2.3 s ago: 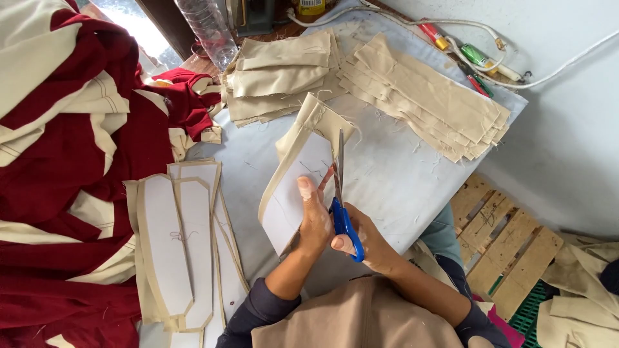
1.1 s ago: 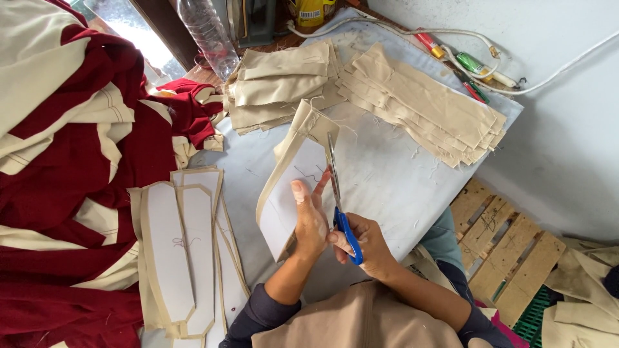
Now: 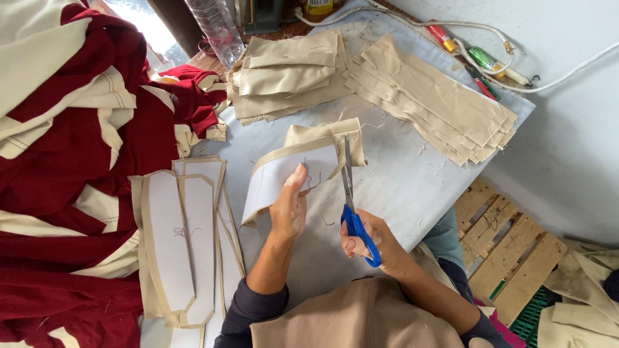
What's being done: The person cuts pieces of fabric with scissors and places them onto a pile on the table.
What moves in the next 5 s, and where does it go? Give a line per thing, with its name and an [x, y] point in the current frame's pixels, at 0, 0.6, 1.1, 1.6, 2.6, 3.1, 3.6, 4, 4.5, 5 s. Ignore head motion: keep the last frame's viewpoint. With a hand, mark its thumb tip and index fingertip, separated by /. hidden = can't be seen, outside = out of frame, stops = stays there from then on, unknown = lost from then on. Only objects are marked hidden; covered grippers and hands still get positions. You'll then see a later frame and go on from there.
blue-handled scissors: [349, 201] [348, 201] [360, 198] [365, 196] [362, 196] [368, 194] [443, 160] [440, 156] [372, 201] [367, 230]
beige fabric piece with white interfacing: [295, 166] [295, 161] [316, 165] [323, 169] [318, 169] [318, 172] [329, 184] [330, 176] [287, 161] [281, 161]
left hand: [291, 185]/[298, 170] [298, 163]/[324, 156] [317, 174]/[344, 176] [345, 176]/[355, 172] [328, 175]/[347, 165] [330, 179]/[350, 171] [351, 193]/[356, 197] [312, 173]/[321, 162] [289, 161]/[299, 157] [284, 162]/[299, 160]
right hand: [340, 240]/[341, 235] [341, 235]/[347, 241] [345, 230]/[350, 239] [352, 228]/[351, 230] [348, 231]/[353, 235] [353, 226]/[363, 241] [380, 187]/[392, 180] [378, 186]/[388, 180] [369, 247]/[371, 243] [371, 268]/[379, 265]

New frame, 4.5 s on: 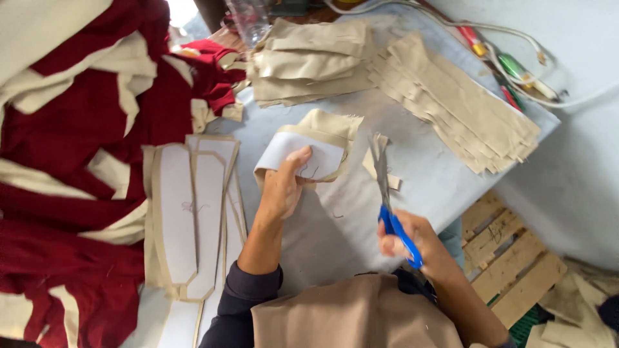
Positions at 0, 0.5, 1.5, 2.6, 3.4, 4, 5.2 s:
blue-handled scissors: [385, 198] [375, 227] [382, 213] [479, 175] [570, 120] outside [349, 206]
beige fabric piece with white interfacing: [305, 147] [298, 147] [294, 142] [356, 159] [397, 215] [437, 153] [362, 147]
left hand: [307, 148]/[317, 144] [302, 148]/[317, 148] [294, 144]/[300, 143] [301, 135]/[297, 117] [318, 175]/[389, 190] [343, 192]/[354, 175] [310, 168]/[323, 131]
right hand: [376, 243]/[378, 239] [375, 264]/[383, 262] [376, 251]/[384, 251] [429, 209]/[430, 197] [504, 168]/[513, 148] [532, 115]/[555, 109] [355, 243]/[356, 241]

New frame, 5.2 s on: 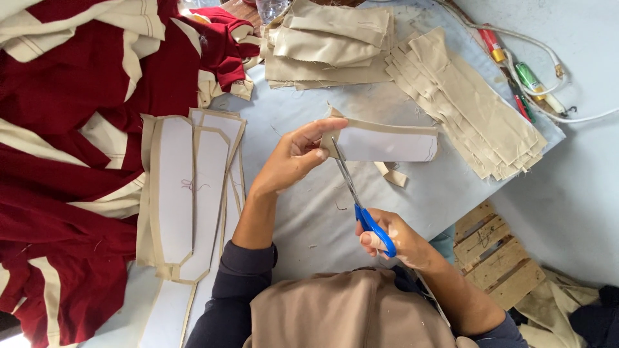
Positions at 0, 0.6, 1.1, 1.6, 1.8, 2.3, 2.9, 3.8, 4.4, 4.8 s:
blue-handled scissors: [356, 200] [360, 203] [360, 203] [362, 203] [363, 206] [364, 206] [376, 197] [417, 198] [427, 144] [400, 173]
beige fabric piece with white interfacing: [382, 141] [381, 144] [382, 147] [384, 147] [384, 147] [384, 147] [384, 139] [367, 133] [376, 187] [366, 181]
left hand: [324, 157]/[344, 120] [326, 160]/[346, 123] [327, 163]/[348, 129] [328, 163]/[349, 129] [328, 163]/[349, 127] [327, 162]/[349, 127] [330, 152]/[343, 112] [336, 156]/[326, 99] [374, 193]/[384, 168] [349, 157]/[359, 147]
right hand: [359, 238]/[360, 235] [365, 241]/[365, 237] [366, 240]/[363, 240] [363, 241]/[366, 240] [363, 242]/[369, 243] [360, 239]/[372, 243] [372, 236]/[372, 232] [423, 197]/[402, 208] [382, 193]/[389, 170] [397, 204]/[399, 194]

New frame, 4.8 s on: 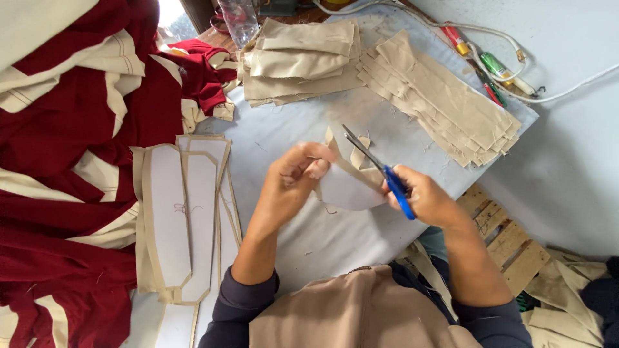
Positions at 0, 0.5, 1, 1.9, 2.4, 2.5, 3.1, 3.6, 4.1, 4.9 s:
blue-handled scissors: [383, 170] [407, 130] [380, 219] [368, 206] [367, 207] [368, 208] [363, 203] [360, 200] stops
beige fabric piece with white interfacing: [348, 182] [393, 128] [395, 127] [392, 131] stops
left hand: [325, 160]/[333, 150] [343, 164]/[344, 143] [343, 167]/[343, 132] [347, 177]/[343, 125] [345, 177]/[340, 125] [344, 176]/[340, 124] [334, 152]/[328, 121] [334, 152]/[332, 132] [336, 159]/[332, 124] [333, 159]/[329, 124]
right hand: [384, 200]/[385, 191] [395, 168]/[398, 171] [386, 245]/[387, 259] [368, 230]/[371, 240] [366, 231]/[372, 241] [366, 232]/[374, 244] [358, 227]/[371, 241] [356, 223]/[365, 236] [356, 216]/[359, 230] [354, 221]/[366, 233]

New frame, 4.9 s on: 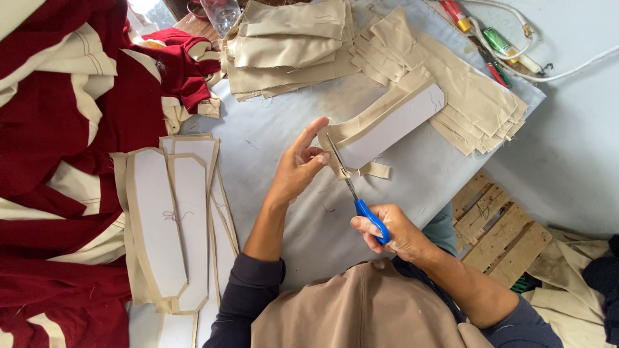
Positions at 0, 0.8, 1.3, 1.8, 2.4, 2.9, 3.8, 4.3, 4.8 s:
blue-handled scissors: [354, 194] [344, 188] [340, 184] [340, 184] [338, 182] [380, 176] [381, 199] [368, 214] [382, 212]
beige fabric piece with white interfacing: [385, 121] [379, 119] [381, 118] [380, 118] [380, 116] [380, 118] [342, 104] [339, 119] [258, 107]
small beige fabric scrap: hidden hidden hidden hidden [317, 154] [253, 174] [238, 208] stops
left hand: [327, 156]/[321, 118] [316, 134]/[313, 137] [319, 139]/[316, 142] [318, 139]/[314, 142] [316, 139]/[312, 143] [259, 183]/[256, 177] [314, 127]/[304, 133] [323, 137]/[325, 140] [259, 130]/[257, 122]
right hand: [351, 220]/[364, 232] [340, 212]/[351, 225] [340, 206]/[344, 218] [339, 207]/[348, 221] [336, 205]/[346, 219] [376, 203]/[378, 216] [382, 244]/[378, 237] [366, 251]/[373, 255] [381, 255]/[384, 252]

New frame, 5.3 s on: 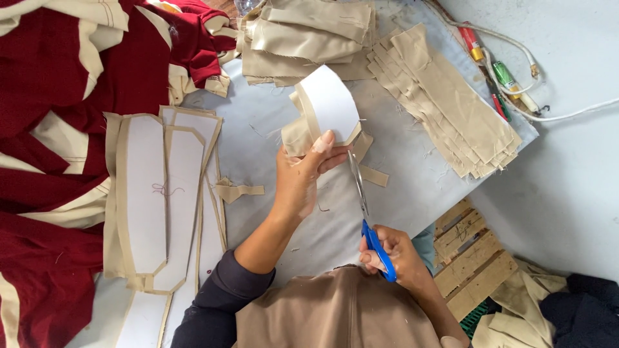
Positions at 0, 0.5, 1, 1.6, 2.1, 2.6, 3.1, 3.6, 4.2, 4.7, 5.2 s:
blue-handled scissors: [366, 215] [366, 212] [365, 209] [389, 201] [487, 149] [451, 113] [469, 109] [466, 139] [448, 181] [552, 124] [497, 129]
beige fabric piece with white interfacing: [322, 111] [327, 113] [327, 115] [249, 122] [153, 225] stops
beige fabric piece with white interfacing: [453, 91] [453, 91] [453, 91] [453, 91] [453, 91] [461, 95] [465, 106] [432, 194] [439, 255] [463, 218] [383, 147]
left hand: [331, 136]/[335, 124] [336, 137]/[331, 131] [336, 137]/[328, 132] [187, 131]/[177, 111] [197, 118]/[199, 94] [274, 161]/[264, 149] [242, 207]/[232, 192] [368, 160]/[404, 179] [343, 146]/[348, 122] [358, 207]/[359, 199] [319, 154]/[314, 131]
right hand: [358, 257]/[367, 253] [357, 248]/[364, 249] [353, 244]/[363, 247] [383, 230]/[385, 241] [478, 161]/[490, 161] [461, 142]/[472, 132] [473, 146]/[480, 140] [433, 187]/[433, 176] [430, 246]/[419, 235] [500, 174]/[497, 158] [479, 159]/[461, 161]

